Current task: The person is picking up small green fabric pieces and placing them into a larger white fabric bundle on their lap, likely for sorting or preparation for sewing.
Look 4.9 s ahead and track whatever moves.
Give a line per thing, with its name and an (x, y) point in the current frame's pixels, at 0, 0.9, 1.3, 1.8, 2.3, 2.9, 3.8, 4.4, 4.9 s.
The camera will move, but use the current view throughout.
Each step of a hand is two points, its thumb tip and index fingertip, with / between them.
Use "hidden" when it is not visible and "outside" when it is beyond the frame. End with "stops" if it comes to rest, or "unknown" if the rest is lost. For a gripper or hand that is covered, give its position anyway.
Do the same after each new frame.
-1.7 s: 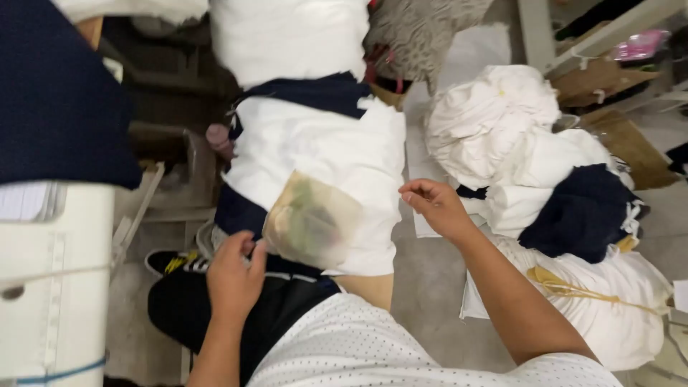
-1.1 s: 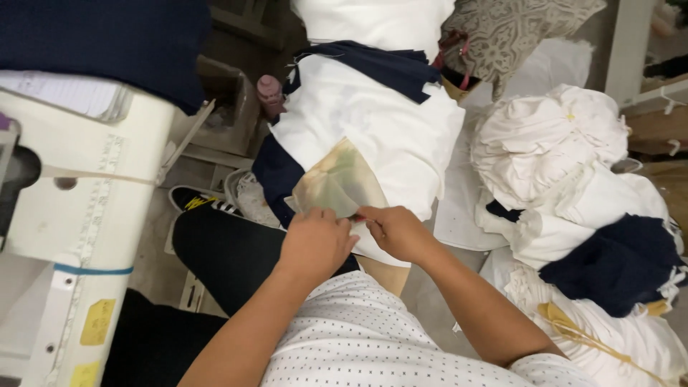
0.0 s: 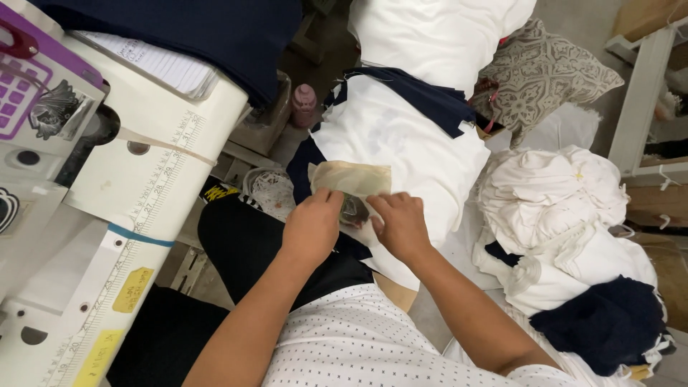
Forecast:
pale green leaf: hidden hidden hidden hidden (365, 200) (372, 221) (325, 219) (321, 228) (326, 235)
left hand: (330, 208)/(332, 213) (325, 208)/(335, 189) (333, 205)/(343, 190) (338, 208)/(345, 195) (344, 204)/(354, 195) (378, 244)/(365, 185) (326, 204)/(326, 200) (329, 221)/(332, 211) (328, 223)/(334, 220)
right hand: (374, 218)/(368, 200) (353, 212)/(350, 205) (350, 219)/(360, 206) (347, 204)/(354, 184) (368, 198)/(370, 201) (382, 211)/(380, 219) (348, 232)/(353, 217) (334, 223)/(330, 222) (337, 227)/(328, 229)

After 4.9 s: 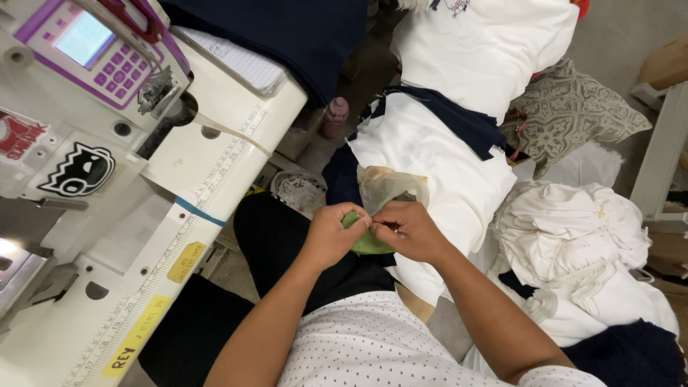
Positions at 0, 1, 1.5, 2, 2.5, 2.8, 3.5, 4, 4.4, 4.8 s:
pale green leaf: (362, 232) (364, 231) (360, 226) (358, 221) (343, 213) hidden hidden hidden hidden hidden
torn green leaf piece: hidden hidden hidden hidden (411, 229) (400, 209) (380, 199) hidden hidden hidden
left hand: (364, 221)/(370, 220) (367, 224)/(367, 225) (370, 220)/(370, 220) (366, 220)/(365, 217) (354, 215)/(354, 216) (372, 242)/(388, 220) (353, 215)/(355, 220) (353, 212)/(355, 214) (359, 213)/(361, 212) (359, 225)/(380, 212)
right hand: (373, 225)/(365, 227) (377, 235)/(378, 240) (372, 232)/(370, 236) (375, 238)/(372, 238) (405, 234)/(406, 237) (412, 216)/(416, 191) (383, 206)/(386, 199) (381, 198)/(390, 198) (369, 196)/(378, 180) (384, 190)/(389, 179)

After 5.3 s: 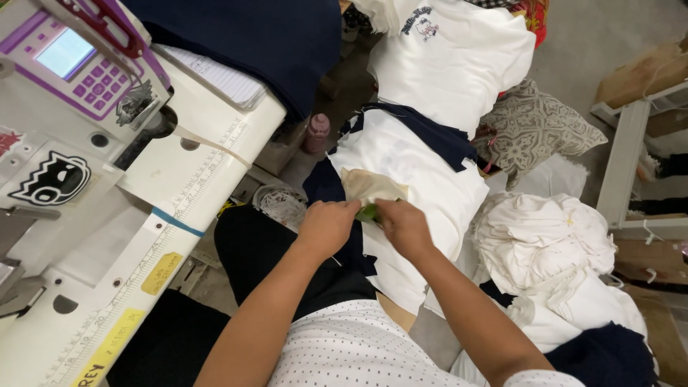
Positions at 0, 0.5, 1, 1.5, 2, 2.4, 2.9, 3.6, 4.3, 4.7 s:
translucent plastic bag: (374, 190) (364, 204) stops
pale green leaf: hidden (308, 236) (264, 274) (246, 288) (252, 274) (219, 282) (216, 298) (235, 276) (257, 266) (260, 269)
glossy dark green leaf: (369, 213) (335, 220) (288, 284) (277, 285) (269, 288) (292, 236) (271, 250) (274, 247) stops
small white packet: hidden hidden (294, 261) (286, 246) (261, 261) (226, 263) (230, 278) (248, 254) (267, 257) (264, 257)
left hand: (348, 216)/(353, 211) (327, 243)/(327, 212) (281, 275)/(281, 263) (262, 290)/(266, 275) (266, 274)/(265, 266) (231, 278)/(233, 272) (231, 297)/(231, 289) (242, 268)/(254, 263) (265, 265)/(268, 277) (270, 264)/(277, 277)
right hand: (384, 215)/(376, 207) (346, 214)/(344, 210) (296, 260)/(301, 244) (298, 245)/(305, 248) (263, 258)/(254, 239) (295, 235)/(304, 237) (251, 258)/(257, 216) (299, 274)/(301, 243) (256, 245)/(242, 241) (258, 259)/(256, 259)

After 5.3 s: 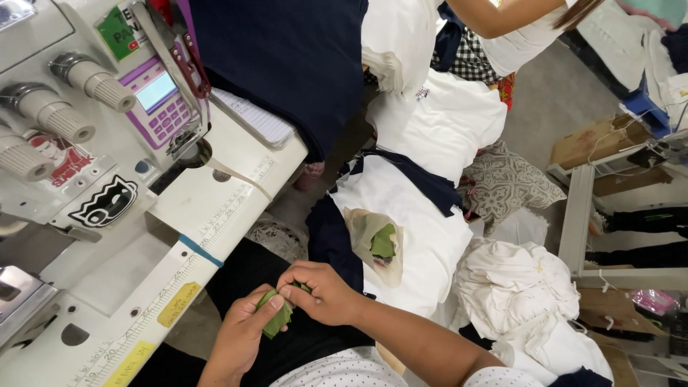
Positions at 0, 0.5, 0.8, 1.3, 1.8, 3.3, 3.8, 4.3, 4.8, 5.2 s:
pale green leaf: (274, 314) (266, 312) (266, 312) (244, 316) (237, 318) (275, 301) (270, 296) (261, 296) (255, 293) (255, 294)
glossy dark green leaf: (304, 288) (297, 286) (302, 293) (307, 258) (310, 234) (304, 268) (293, 280) (284, 292) (280, 299) (284, 262)
small white packet: (279, 289) (272, 289) (269, 295) (265, 304) (247, 303) (278, 283) (272, 279) (265, 275) (259, 271) (254, 273)
left hand: (280, 295)/(289, 311) (271, 292)/(282, 302) (284, 305)/(280, 315) (261, 304)/(264, 307) (246, 306)/(257, 310) (278, 294)/(281, 301) (267, 291)/(276, 289) (263, 289)/(269, 285) (249, 286)/(261, 281) (241, 284)/(258, 290)
right hand: (283, 288)/(278, 292) (280, 285)/(278, 291) (283, 289)/(277, 293) (308, 243)/(305, 249) (302, 213)/(304, 212) (312, 259)/(317, 254) (304, 272)/(305, 263) (297, 282)/(291, 272) (305, 299)/(286, 291) (297, 274)/(297, 247)

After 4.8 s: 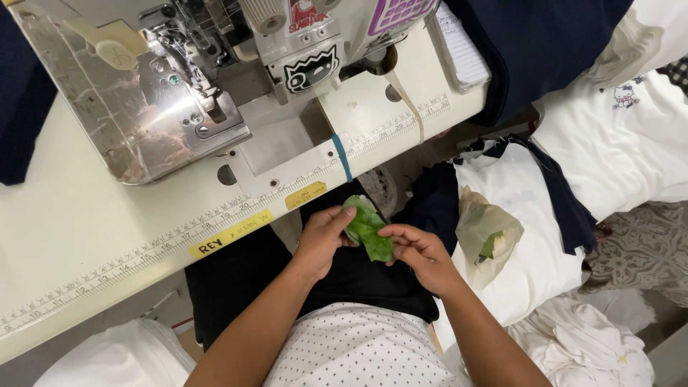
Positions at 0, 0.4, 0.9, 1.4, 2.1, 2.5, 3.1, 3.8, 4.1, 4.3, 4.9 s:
pale green leaf: (354, 218) (357, 219) (363, 221) (366, 222) (355, 224) (355, 226) (361, 224) (363, 224) stops
glossy dark green leaf: (373, 235) (393, 206) (383, 220) (379, 224) (367, 239) (367, 244) (375, 228) (378, 237) (376, 238) (374, 240) (371, 241)
small white packet: (367, 201) (363, 200) (358, 200) (353, 199) (356, 198) (361, 202) (363, 200) (366, 200) (365, 200) (365, 198) (372, 202)
left hand: (353, 209)/(363, 211) (350, 204)/(360, 217) (353, 205)/(358, 230) (352, 204)/(358, 227) (348, 201)/(355, 217) (351, 205)/(355, 217) (365, 209)/(366, 221) (364, 208)/(364, 221) (366, 207)/(364, 222) (369, 205)/(369, 217) (361, 211)/(372, 215)
right hand: (396, 250)/(383, 232) (400, 223)/(412, 199) (380, 235)/(376, 213) (373, 226)/(363, 214) (382, 240)/(374, 211) (375, 247)/(367, 238) (375, 230)/(382, 220) (385, 242)/(382, 232) (382, 247)/(377, 240) (381, 249)/(375, 242) (381, 240)/(377, 233)

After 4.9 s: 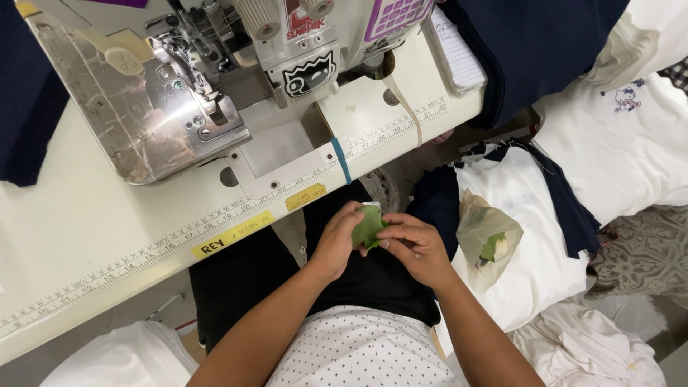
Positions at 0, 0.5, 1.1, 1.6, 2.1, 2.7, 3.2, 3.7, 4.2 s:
pale green leaf: (367, 225) (365, 216) (368, 217) (370, 218) (375, 220) (377, 224) (374, 217) (370, 221) (347, 244)
glossy dark green leaf: (371, 243) (373, 243) (380, 239) (380, 233) (386, 226) hidden hidden hidden hidden
small white packet: (372, 204) (360, 196) (364, 193) (367, 195) (371, 198) (378, 204) (372, 197) (360, 212) (347, 226)
left hand: (360, 213)/(372, 216) (362, 208)/(364, 209) (369, 211)/(366, 204) (372, 211)/(372, 204) (376, 213)/(377, 211) (381, 222)/(379, 225) (375, 213)/(373, 222) (371, 222)/(371, 227) (343, 240)/(346, 250)
right hand: (380, 242)/(377, 235) (381, 242)/(377, 235) (384, 241)/(392, 220) (381, 235)/(378, 226) (383, 231)/(393, 220) (384, 231)/(384, 234) (384, 232)/(384, 238) (389, 227)/(386, 224) (356, 240)/(351, 232)

